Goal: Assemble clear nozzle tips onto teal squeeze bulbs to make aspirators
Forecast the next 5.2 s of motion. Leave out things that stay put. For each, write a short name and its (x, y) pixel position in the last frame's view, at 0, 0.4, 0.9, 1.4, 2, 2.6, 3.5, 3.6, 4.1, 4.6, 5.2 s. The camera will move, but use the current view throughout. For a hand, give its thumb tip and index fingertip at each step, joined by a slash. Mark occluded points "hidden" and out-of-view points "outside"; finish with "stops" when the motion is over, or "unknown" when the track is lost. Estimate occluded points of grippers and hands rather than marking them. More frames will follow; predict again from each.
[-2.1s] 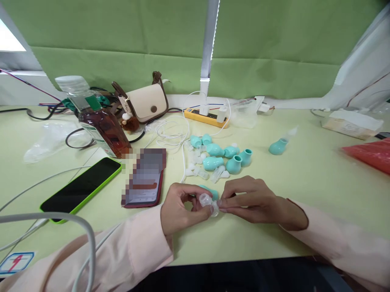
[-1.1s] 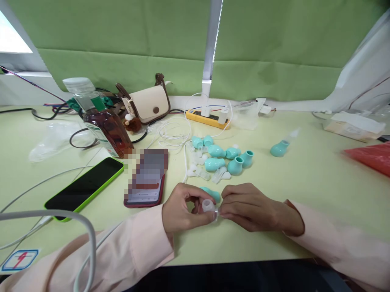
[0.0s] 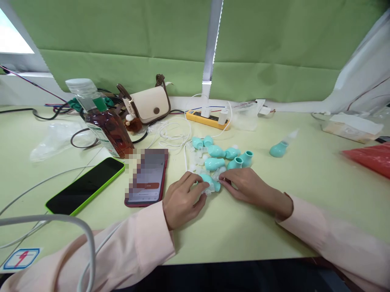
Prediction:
teal squeeze bulb: (278, 150) (278, 150) (278, 150) (278, 150) (276, 150) (249, 218) (244, 218) (244, 220) (244, 217) (241, 216) (214, 218)
teal squeeze bulb: (209, 181) (210, 182) (202, 175) (198, 171) (200, 173) (201, 173) (199, 179) (200, 177) (200, 176) (198, 172) (198, 172)
clear plastic connector tube: (209, 189) (207, 196) (205, 186) (193, 183) stops
clear plastic connector tube: (288, 140) (288, 140) (288, 140) hidden hidden hidden hidden hidden hidden (237, 185) (223, 198)
translucent white nozzle tip: (294, 135) (294, 135) (294, 135) hidden hidden (244, 184) hidden hidden hidden (236, 181) (226, 189)
left hand: (204, 192)/(209, 187) (211, 205)/(215, 201) (200, 188)/(207, 187) (196, 188)/(201, 181) (198, 189)/(202, 182) (194, 189)/(197, 187) (204, 186)/(203, 172) (206, 187)/(206, 173) (199, 190)/(202, 188) (200, 193)/(205, 195) (224, 227)/(226, 210)
right hand: (223, 181)/(221, 182) (236, 181)/(238, 188) (246, 182)/(249, 184) (275, 132)/(280, 129) (285, 136)/(279, 127) (228, 182)/(221, 177) (221, 182)/(220, 176) (222, 184)/(220, 179) (221, 180)/(222, 179) (219, 174)/(221, 178) (225, 183)/(223, 189)

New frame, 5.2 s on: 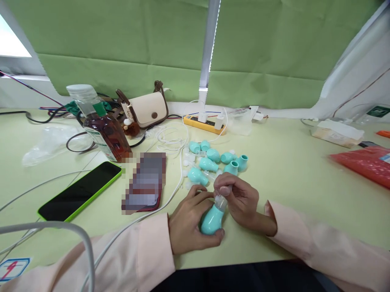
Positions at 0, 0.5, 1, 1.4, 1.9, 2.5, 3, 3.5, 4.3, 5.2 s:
teal squeeze bulb: (212, 221) (200, 214) (199, 212) (197, 208) (202, 209) (234, 227) (233, 222) (224, 218) (226, 225) (229, 231)
clear plastic connector tube: (220, 201) (216, 206) (215, 206) (215, 201) (214, 197) (214, 200) (215, 196) (214, 193) (211, 198) (208, 226)
translucent white nozzle tip: (223, 191) (226, 203) (221, 179) (218, 164) stops
small white valve cap: hidden (215, 201) (212, 201) (212, 196) (208, 197) (211, 204) (212, 200) (209, 195) (207, 202) hidden
left hand: (222, 230)/(223, 213) (217, 217)/(216, 207) (212, 214)/(211, 202) (212, 207)/(211, 198) (216, 218)/(206, 205) (208, 208)/(214, 211) (211, 205)/(215, 204) (208, 201)/(213, 201) (205, 207)/(207, 213) (223, 231)/(204, 230)
right hand: (222, 186)/(220, 192) (220, 189)/(232, 208) (222, 161)/(230, 165) (223, 171)/(226, 172) (216, 201)/(209, 205) (218, 195)/(216, 215) (220, 198)/(216, 212) (217, 196)/(221, 211) (213, 197)/(209, 213) (223, 254)/(239, 244)

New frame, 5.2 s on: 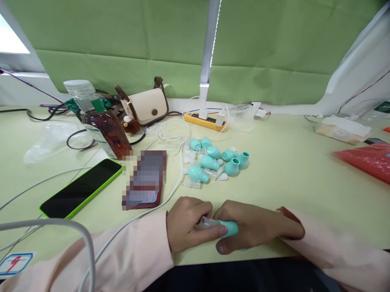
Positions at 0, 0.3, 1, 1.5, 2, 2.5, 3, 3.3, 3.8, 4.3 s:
teal squeeze bulb: (229, 229) (227, 233) (229, 227) (257, 170) (247, 175) stops
clear plastic connector tube: (208, 223) (213, 226) (200, 203) (208, 194) (207, 193) (209, 195) (219, 201) stops
small white valve cap: hidden hidden (193, 208) (198, 202) (203, 197) (207, 192) (213, 200) (214, 202) (216, 205) (214, 201)
left hand: (223, 228)/(205, 227) (222, 216)/(201, 234) (208, 191)/(190, 215) (209, 186)/(207, 202) (213, 198)/(203, 187) (213, 201)/(205, 191) (214, 203)/(207, 189) (217, 205)/(212, 199) (218, 208)/(218, 206) (216, 202)/(217, 201)
right hand: (223, 252)/(240, 241) (221, 254)/(238, 243) (221, 240)/(224, 234) (246, 172)/(250, 172) (240, 175)/(246, 173) (242, 175)/(246, 172) (217, 206)/(215, 194) (221, 204)/(219, 196) (222, 205)/(221, 199) (221, 205)/(218, 198)

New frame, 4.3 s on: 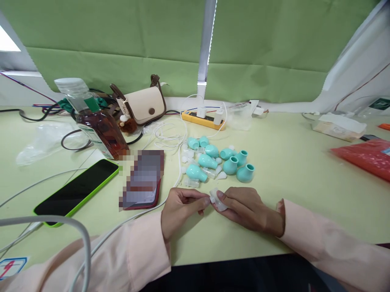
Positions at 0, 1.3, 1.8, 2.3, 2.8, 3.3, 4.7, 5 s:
clear plastic connector tube: (219, 201) (219, 200) (218, 201) (216, 200) (218, 200) (218, 199) (227, 188) (216, 194)
left hand: (214, 201)/(215, 199) (216, 202)/(216, 204) (213, 203)/(211, 207) (206, 204)/(206, 207) (205, 203)/(206, 206) (211, 201)/(209, 200) (204, 200)/(207, 201) (200, 196)/(207, 193)
right hand: (219, 204)/(216, 196) (222, 201)/(218, 198) (219, 204)/(216, 200) (216, 200)/(218, 200) (214, 203)/(221, 198) (214, 205)/(216, 196) (221, 192)/(221, 190) (216, 198)/(211, 192)

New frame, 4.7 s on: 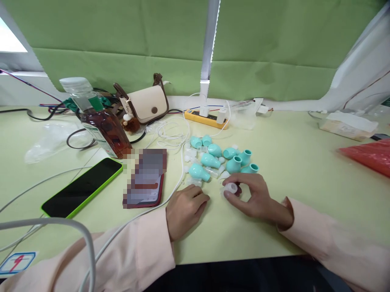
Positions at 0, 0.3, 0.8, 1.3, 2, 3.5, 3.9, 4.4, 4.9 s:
clear plastic connector tube: (230, 188) (220, 193) (222, 185) (214, 173) (212, 168) (215, 176) (214, 176) (216, 175) (214, 172)
left hand: (207, 199)/(210, 201) (203, 195)/(210, 192) (207, 192)/(214, 181) (201, 167)/(204, 163) (210, 177)/(206, 171) (208, 187)/(210, 173) (213, 185)/(213, 178) (221, 189)/(216, 183) (233, 193)/(233, 186)
right hand: (225, 192)/(224, 190) (219, 198)/(214, 192) (220, 189)/(217, 185) (213, 178)/(211, 170) (214, 172)/(208, 165) (235, 187)/(225, 186) (224, 177)/(218, 176) (223, 172)/(216, 172) (223, 167)/(223, 163)

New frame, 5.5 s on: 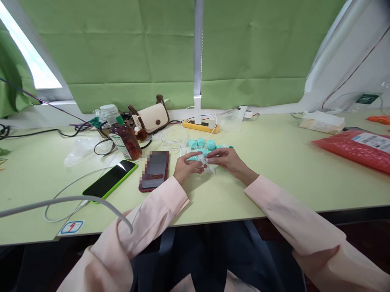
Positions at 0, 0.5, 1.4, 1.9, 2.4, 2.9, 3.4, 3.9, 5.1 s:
left hand: (203, 164)/(203, 154) (201, 161)/(201, 152) (200, 160)/(200, 152) (201, 160)/(201, 152) (200, 159)/(199, 152) (200, 162)/(203, 152) (202, 162)/(203, 152) (199, 159)/(197, 151) (201, 160)/(193, 152)
right hand: (210, 161)/(210, 156) (208, 159)/(209, 155) (210, 162)/(207, 163) (211, 162)/(207, 163) (209, 163)/(205, 159) (203, 177)/(199, 163) (207, 170)/(208, 159) (212, 159)/(208, 159) (227, 146)/(234, 152)

